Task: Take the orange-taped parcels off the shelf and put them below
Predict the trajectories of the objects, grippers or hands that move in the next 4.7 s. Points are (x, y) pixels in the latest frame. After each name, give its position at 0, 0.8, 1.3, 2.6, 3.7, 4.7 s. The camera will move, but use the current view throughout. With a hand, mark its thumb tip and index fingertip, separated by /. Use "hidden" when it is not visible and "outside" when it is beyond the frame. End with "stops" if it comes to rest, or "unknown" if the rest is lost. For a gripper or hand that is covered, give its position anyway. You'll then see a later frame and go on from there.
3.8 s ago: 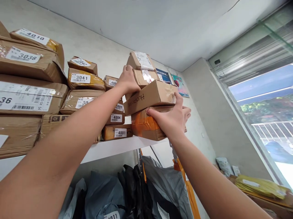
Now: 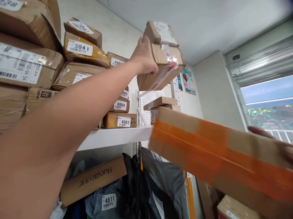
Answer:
orange-taped cardboard box: hidden (140, 168) (149, 177) hidden (177, 197) (177, 197)
stack of two boxes with red-white tape and white label: (161, 58) (159, 58) (160, 60) (161, 54) (163, 42) (161, 52)
thin brown box with barcode label: (160, 103) (160, 103) (160, 103) (160, 103) (161, 103) (235, 170)
left hand: (154, 75)/(152, 47) (152, 72)/(147, 49) (149, 74)/(147, 41) (153, 70)/(152, 42) (157, 62)/(154, 26) (155, 70)/(145, 31)

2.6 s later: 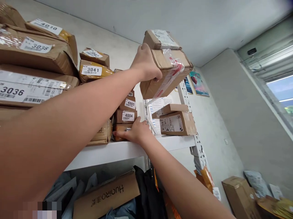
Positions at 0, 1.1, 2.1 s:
stack of two boxes with red-white tape and white label: (165, 64) (165, 54) (165, 62)
thin brown box with barcode label: (170, 110) (170, 110) (288, 198)
left hand: (159, 80)/(154, 55) (161, 73)/(155, 42) (160, 79)/(147, 47)
right hand: (114, 135)/(138, 119) (168, 108)/(179, 99) outside

